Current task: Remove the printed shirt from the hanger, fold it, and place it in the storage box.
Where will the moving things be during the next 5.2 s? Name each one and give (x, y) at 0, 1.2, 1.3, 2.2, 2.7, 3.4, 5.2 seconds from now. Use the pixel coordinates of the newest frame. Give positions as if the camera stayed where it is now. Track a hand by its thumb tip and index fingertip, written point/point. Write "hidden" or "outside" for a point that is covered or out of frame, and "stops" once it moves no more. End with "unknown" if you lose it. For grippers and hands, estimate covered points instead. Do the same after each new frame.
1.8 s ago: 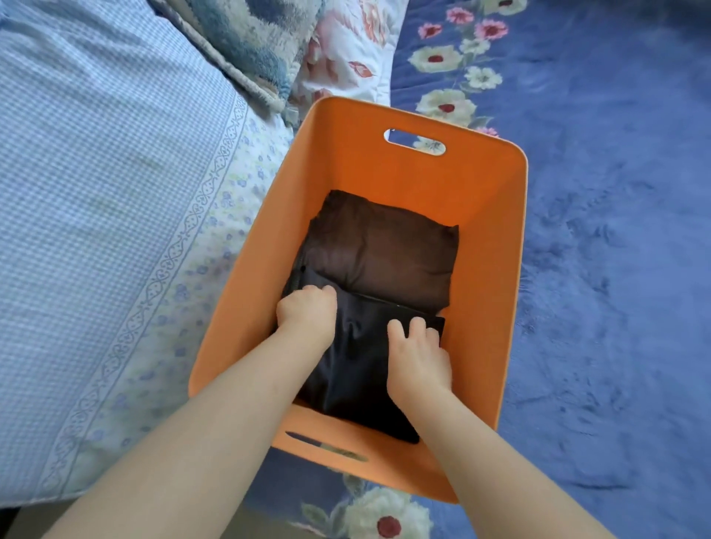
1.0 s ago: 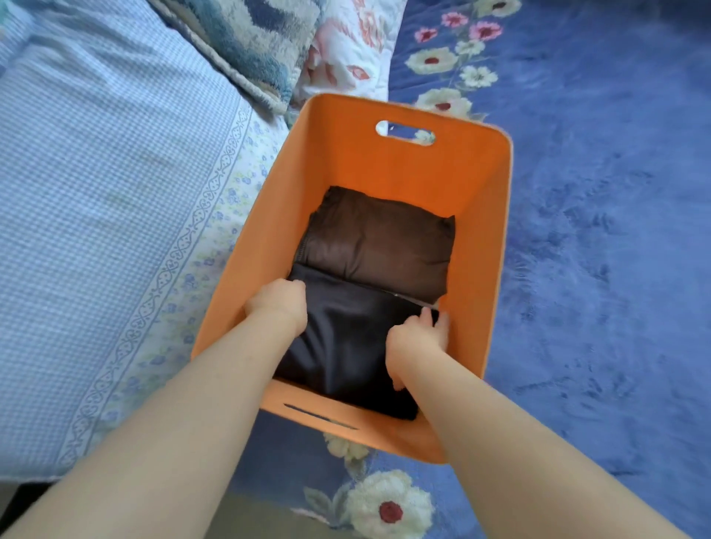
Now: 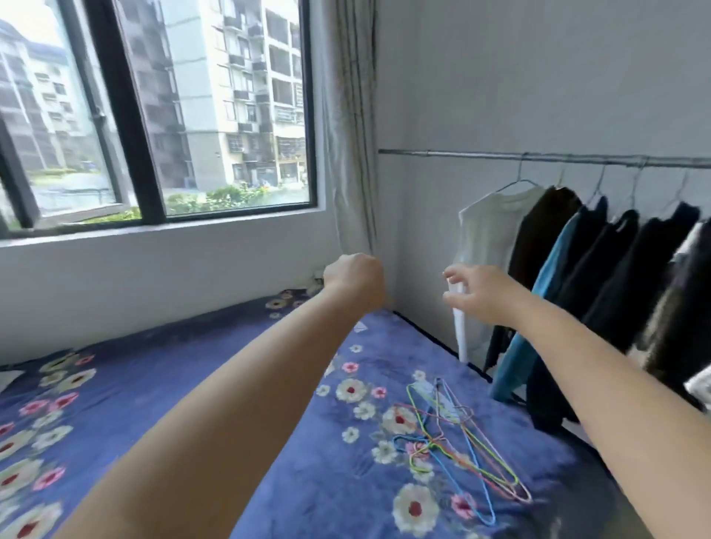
beige letter-print shirt: (700, 387) (700, 387) outside outside outside (710, 286) (359, 334)
teal wire hanger: hidden outside outside outside outside outside (439, 292)
left hand: (374, 280)/(376, 275) outside outside outside outside (563, 251)/(540, 217) (343, 268)/(350, 272)
right hand: (447, 290)/(443, 270) outside outside outside outside outside/(710, 184) (417, 294)/(415, 296)

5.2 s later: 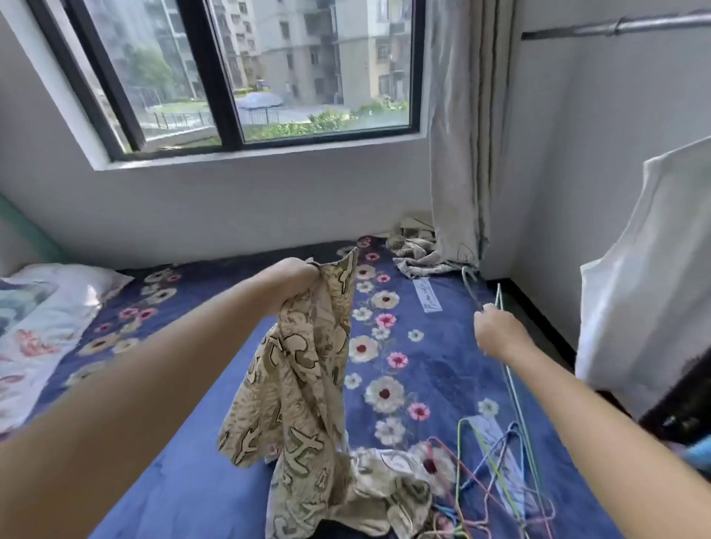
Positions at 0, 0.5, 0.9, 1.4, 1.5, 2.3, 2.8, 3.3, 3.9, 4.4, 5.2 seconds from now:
beige letter-print shirt: (306, 411) (347, 439) (317, 434) (176, 444) (153, 444) (172, 354) (186, 365) (208, 359) (189, 344) (144, 320) (133, 405)
teal wire hanger: (507, 361) (503, 475) (438, 423) hidden hidden hidden hidden hidden hidden hidden hidden
left hand: (321, 277)/(326, 290) (360, 351)/(340, 371) (312, 351)/(289, 358) (27, 291)/(40, 310) (6, 301)/(8, 314) (83, 243)/(64, 258) (6, 333)/(69, 301) (83, 269)/(73, 297) (66, 233)/(82, 231) (18, 210)/outside outside
right hand: (480, 330)/(476, 331) (463, 475)/(464, 474) (340, 422)/(338, 398) (235, 363)/(246, 349) (183, 359)/(205, 340) (84, 171)/(137, 172) (149, 234)/(173, 213) (155, 226)/(183, 206) (237, 212)/(216, 216) (182, 210)/(162, 197) (97, 230)/(120, 203)

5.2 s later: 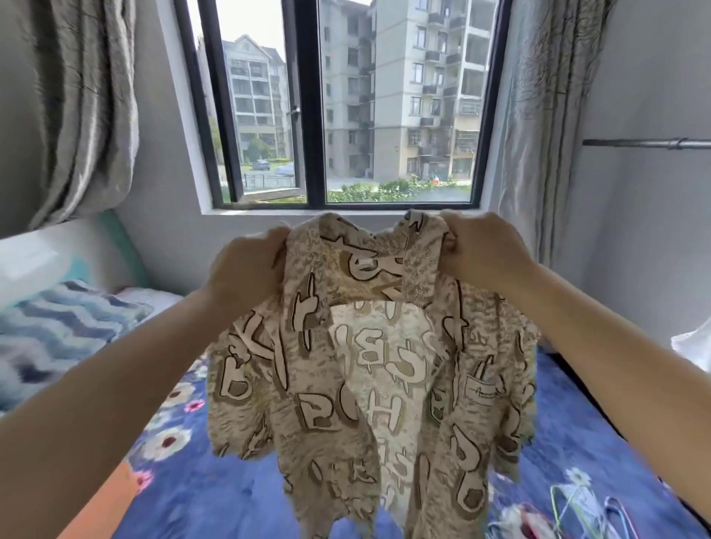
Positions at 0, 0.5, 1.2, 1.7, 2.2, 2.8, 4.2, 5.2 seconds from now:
beige letter-print shirt: (375, 383) outside (296, 484) (311, 506) (316, 503) (311, 514) outside outside
left hand: (296, 239)/(284, 254) (188, 304)/(153, 307) (268, 374)/(263, 372) (283, 413)/(284, 419) (306, 420)/(301, 404) (299, 470)/(296, 479) outside outside
right hand: (420, 245)/(427, 230) (320, 314)/(384, 282) (347, 379)/(360, 378) (366, 423)/(364, 430) (353, 429)/(357, 415) (343, 470)/(343, 473) outside outside

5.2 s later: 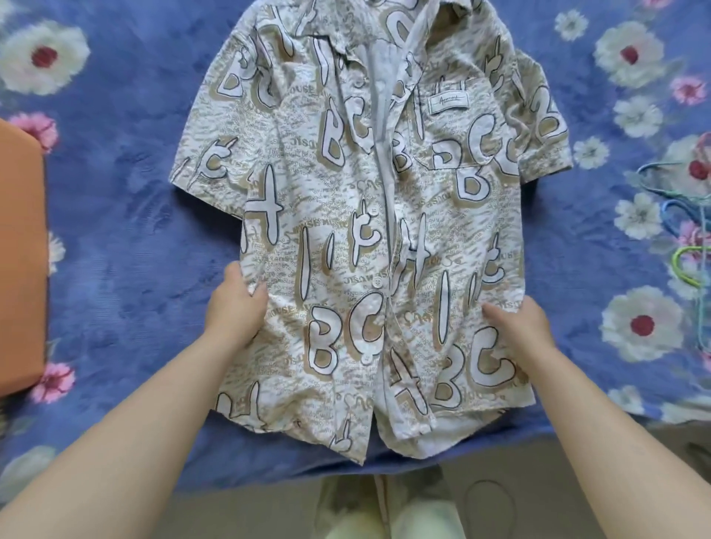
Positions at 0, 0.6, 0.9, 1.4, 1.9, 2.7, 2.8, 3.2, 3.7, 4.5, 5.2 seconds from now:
beige letter-print shirt: (380, 228) (380, 224) (379, 227) (384, 225) (390, 225) (387, 162) (381, 150) (373, 153) (374, 172) stops
left hand: (262, 282)/(240, 270) (280, 297)/(274, 252) (347, 310)/(328, 302) (360, 328)/(362, 332) (336, 199)/(338, 204) (312, 6)/(314, 22) outside (338, 11)/(334, 11) (406, 108)/(388, 72) (408, 110)/(387, 80) (409, 112)/(386, 81)
right hand: (488, 299)/(499, 306) (489, 295)/(510, 267) (416, 326)/(418, 312) (420, 380)/(392, 369) (458, 199)/(439, 201) outside outside (421, 10)/(405, 3) (501, 94)/(512, 115) (560, 86)/(570, 74) (624, 64)/(632, 104)

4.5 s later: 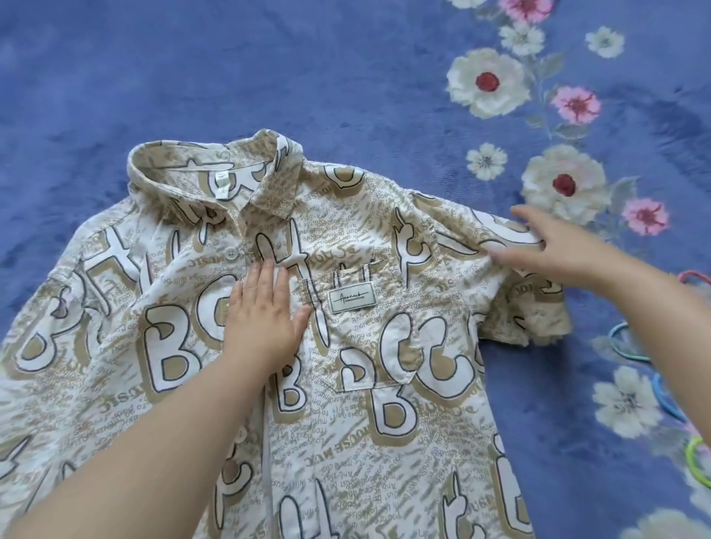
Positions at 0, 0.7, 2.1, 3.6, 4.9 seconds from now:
beige letter-print shirt: (272, 395) (273, 394) (279, 353) (272, 391) (278, 383)
left hand: (306, 296)/(279, 258) (309, 296)/(278, 257) (319, 174)/(322, 167) (468, 377)/(426, 290) (378, 237)/(374, 196)
right hand: (486, 254)/(498, 224) (561, 206)/(583, 239) (472, 202)/(493, 227) (570, 262)/(570, 266) (521, 210)/(517, 206)

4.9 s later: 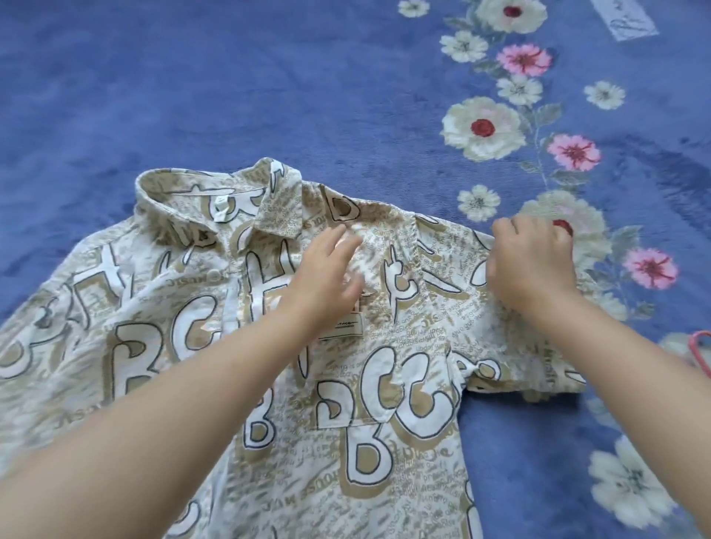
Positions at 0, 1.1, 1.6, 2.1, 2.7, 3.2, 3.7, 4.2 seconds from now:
beige letter-print shirt: (239, 417) (149, 481) (107, 495) (165, 440) (203, 435) (156, 482) (142, 513) outside
left hand: (358, 271)/(358, 230) outside outside outside (16, 311)/outside outside outside outside
right hand: (509, 252)/(506, 247) (85, 414)/(100, 366) (85, 354)/(111, 349) (161, 186)/(150, 194) (165, 198)/(184, 185) (64, 358)/(85, 309) (66, 418)/(126, 349) outside/(208, 504)

